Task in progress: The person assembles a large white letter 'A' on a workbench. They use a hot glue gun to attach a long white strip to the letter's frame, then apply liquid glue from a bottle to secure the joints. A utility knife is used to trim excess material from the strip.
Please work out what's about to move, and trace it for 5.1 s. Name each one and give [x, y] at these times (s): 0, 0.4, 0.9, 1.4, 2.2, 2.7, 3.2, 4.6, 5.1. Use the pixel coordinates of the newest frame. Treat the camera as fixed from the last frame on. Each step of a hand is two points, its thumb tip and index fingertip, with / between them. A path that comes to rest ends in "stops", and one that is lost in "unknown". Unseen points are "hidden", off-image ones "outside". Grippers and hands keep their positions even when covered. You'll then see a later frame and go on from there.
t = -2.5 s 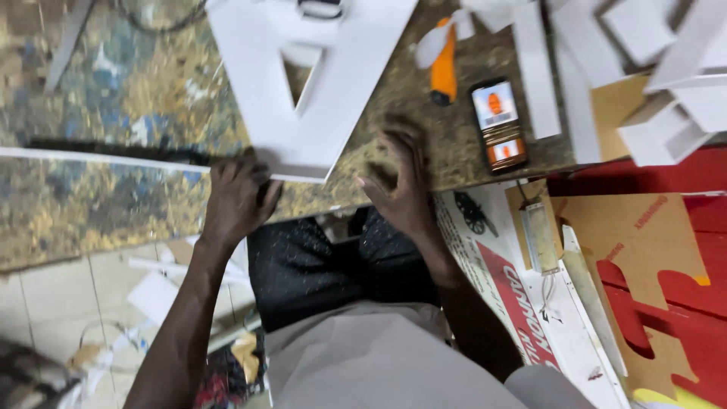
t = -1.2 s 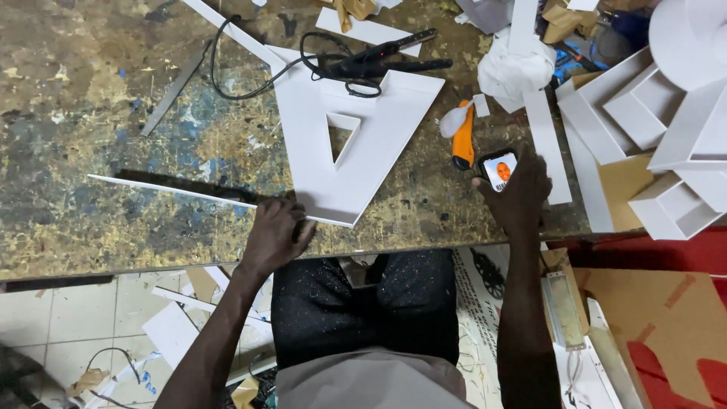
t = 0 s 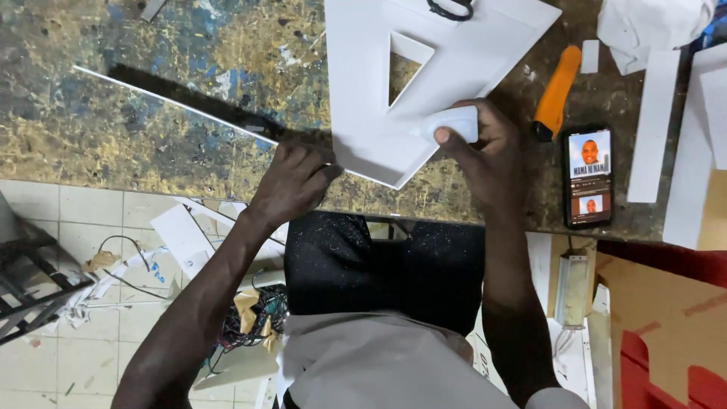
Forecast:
small translucent glue bottle: [457, 125] [404, 126] [388, 111] [375, 107] [403, 113] [368, 100] [375, 110] [522, 178] [543, 182]
left hand: [333, 172]/[341, 168] [332, 183]/[338, 178] [335, 178]/[340, 177] [330, 184]/[338, 177] [313, 170]/[327, 170] [318, 173]/[328, 171] [329, 170]/[323, 176] [340, 173]/[327, 160] [341, 173]/[327, 162]
right hand: [439, 134]/[449, 114] [380, 134]/[393, 123] [365, 127]/[373, 117] [355, 125]/[367, 118] [381, 131]/[398, 127] [348, 127]/[364, 117] [358, 134]/[371, 124] [502, 184]/[520, 183] [458, 164]/[478, 177]

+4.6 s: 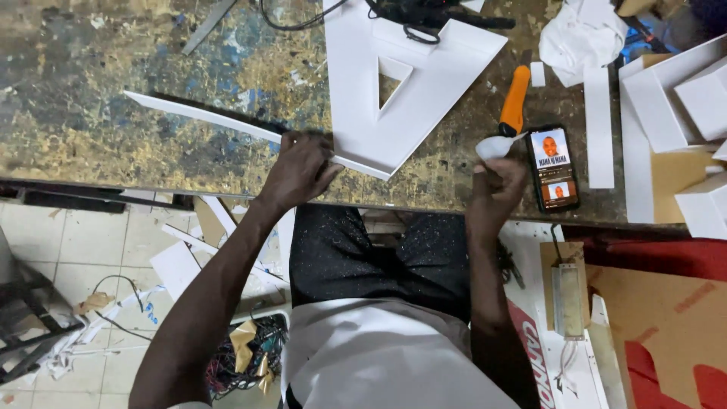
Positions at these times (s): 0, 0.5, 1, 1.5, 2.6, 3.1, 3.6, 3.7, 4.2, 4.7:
small translucent glue bottle: [495, 148] [503, 109] stops
shorter white plastic strip: [250, 130] [245, 128] [251, 127] [257, 137] [254, 134] [248, 129] [249, 134] [247, 135] [264, 138] [261, 137]
left hand: [344, 164]/[333, 153] [345, 165]/[333, 156] [344, 165]/[333, 154] [345, 172]/[332, 163] [342, 164]/[331, 162] [338, 164]/[328, 158] [341, 165]/[332, 163] [340, 165]/[332, 163] [356, 177]/[352, 172] [357, 177]/[354, 172]
right hand: [482, 163]/[496, 160] [443, 143]/[460, 152] [434, 169]/[450, 166] [493, 162]/[502, 177] [379, 172]/[384, 164] [370, 172]/[379, 164] [367, 173]/[376, 168] [368, 174]/[376, 168] [366, 172]/[372, 155] [366, 174]/[373, 161]

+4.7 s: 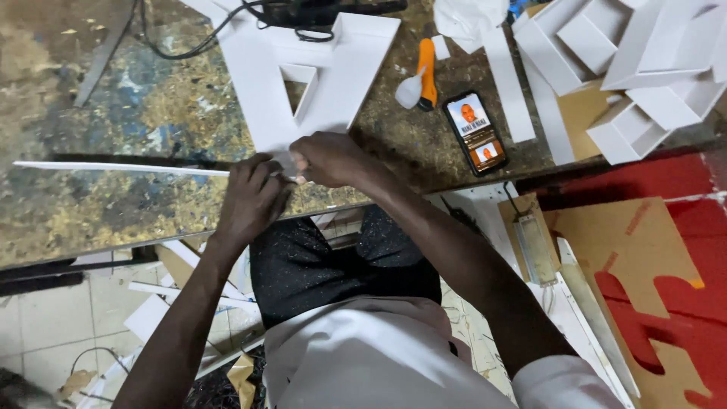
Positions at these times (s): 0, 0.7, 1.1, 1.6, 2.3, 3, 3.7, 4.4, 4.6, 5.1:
orange utility knife: [426, 73] [426, 73] [426, 73] [426, 73] [426, 73] [440, 30] stops
shorter white plastic strip: [176, 170] [166, 160] [170, 145] [171, 131] [186, 149] [186, 161] [192, 172] [184, 173] [169, 175] [194, 180]
left hand: [288, 187]/[284, 182] [288, 183]/[286, 184] [287, 183]/[286, 185] [292, 179]/[287, 185] [297, 184]/[287, 182] [296, 191]/[289, 187] [315, 187]/[305, 190] [284, 184]/[275, 173] [252, 186]/[246, 174] [290, 190]/[287, 184]
right hand: [299, 182]/[303, 167] [325, 154]/[321, 159] [323, 171]/[308, 166] [322, 170]/[309, 173] [409, 100]/[417, 92] [422, 93]/[442, 63] [343, 146]/[371, 103] [351, 142]/[362, 112] [346, 145]/[341, 130] [350, 154]/[346, 144]

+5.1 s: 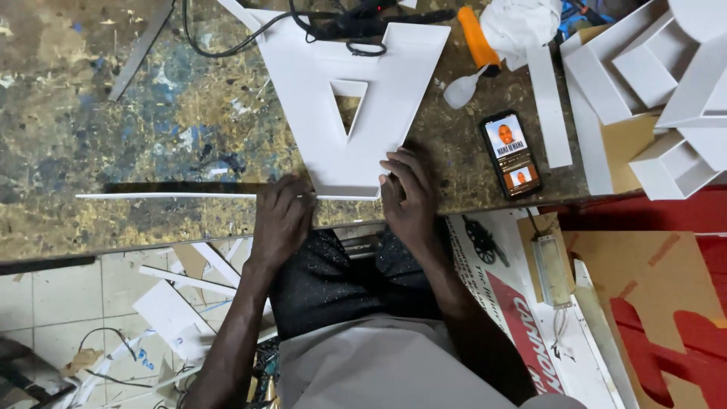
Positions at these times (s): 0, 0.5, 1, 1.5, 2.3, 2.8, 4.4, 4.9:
shorter white plastic strip: [227, 197] [238, 195] [243, 192] [212, 196] stops
long white plastic strip: [239, 14] [239, 14] [239, 14] outside outside outside hidden [204, 164]
left hand: [316, 203]/[313, 197] [330, 209]/[319, 199] [360, 207]/[352, 195] [281, 112]/[278, 91] [242, 38]/[234, 33] [270, 46]/outside unknown
right hand: [382, 175]/[380, 164] [395, 184]/[392, 172] [413, 181]/[412, 162] [292, 135]/[280, 117] [254, 47]/[258, 19] [262, 50]/[250, 20] [328, 142]/[320, 129] [332, 139]/[325, 95]

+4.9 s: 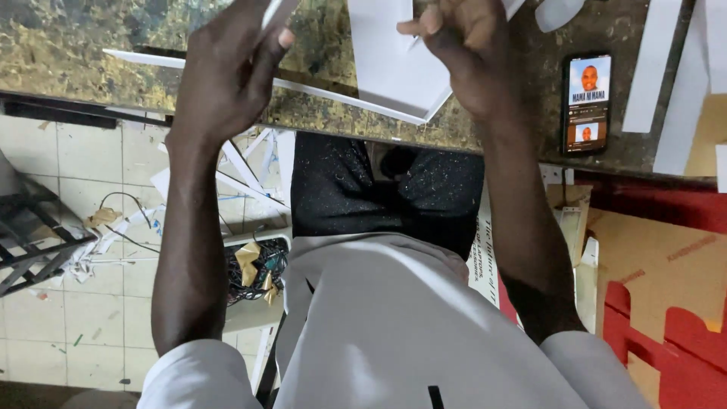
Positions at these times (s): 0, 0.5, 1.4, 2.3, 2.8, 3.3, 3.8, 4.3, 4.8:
large white letter A: [403, 40] [403, 40] [403, 40] [403, 40] [403, 40] outside outside outside outside
shorter white plastic strip: [278, 84] [278, 84] [278, 84] [278, 84] [278, 84] [256, 66] [261, 124] [337, 135] [337, 135]
long white plastic strip: [278, 11] outside outside outside outside outside outside outside outside
left hand: [283, 32]/outside outside outside outside outside [370, 120]/[372, 92] [379, 115]/[378, 103] [356, 25]/outside [391, 30]/[417, 10]
right hand: [421, 23]/outside outside [513, 16]/outside [452, 143]/[477, 88] [475, 139]/[532, 84] [461, 63]/[483, 49] [431, 6]/outside [482, 16]/[495, 4] [436, 47]/[439, 38]

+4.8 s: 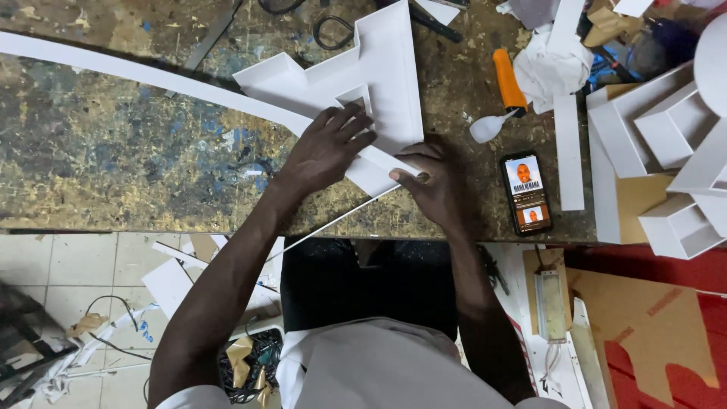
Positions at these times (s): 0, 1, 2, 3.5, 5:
large white letter A: [354, 97] [301, 127] [329, 121] [327, 105] [327, 105]
orange utility knife: [508, 81] [508, 81] [510, 81] [433, 156] [409, 208]
shorter white plastic strip: [312, 235] [312, 235] [312, 235] [312, 235] [369, 252]
long white plastic strip: [210, 93] [132, 159] [257, 211] [235, 219] [297, 254]
left hand: [356, 153]/[373, 139] [303, 151]/[314, 130] [353, 159]/[347, 152] [377, 158]/[354, 148] [396, 181]/[384, 165]
right hand: [390, 168]/[392, 160] [380, 144]/[375, 128] [527, 108]/[525, 104] [439, 164]/[433, 142] [392, 204]/[395, 192]

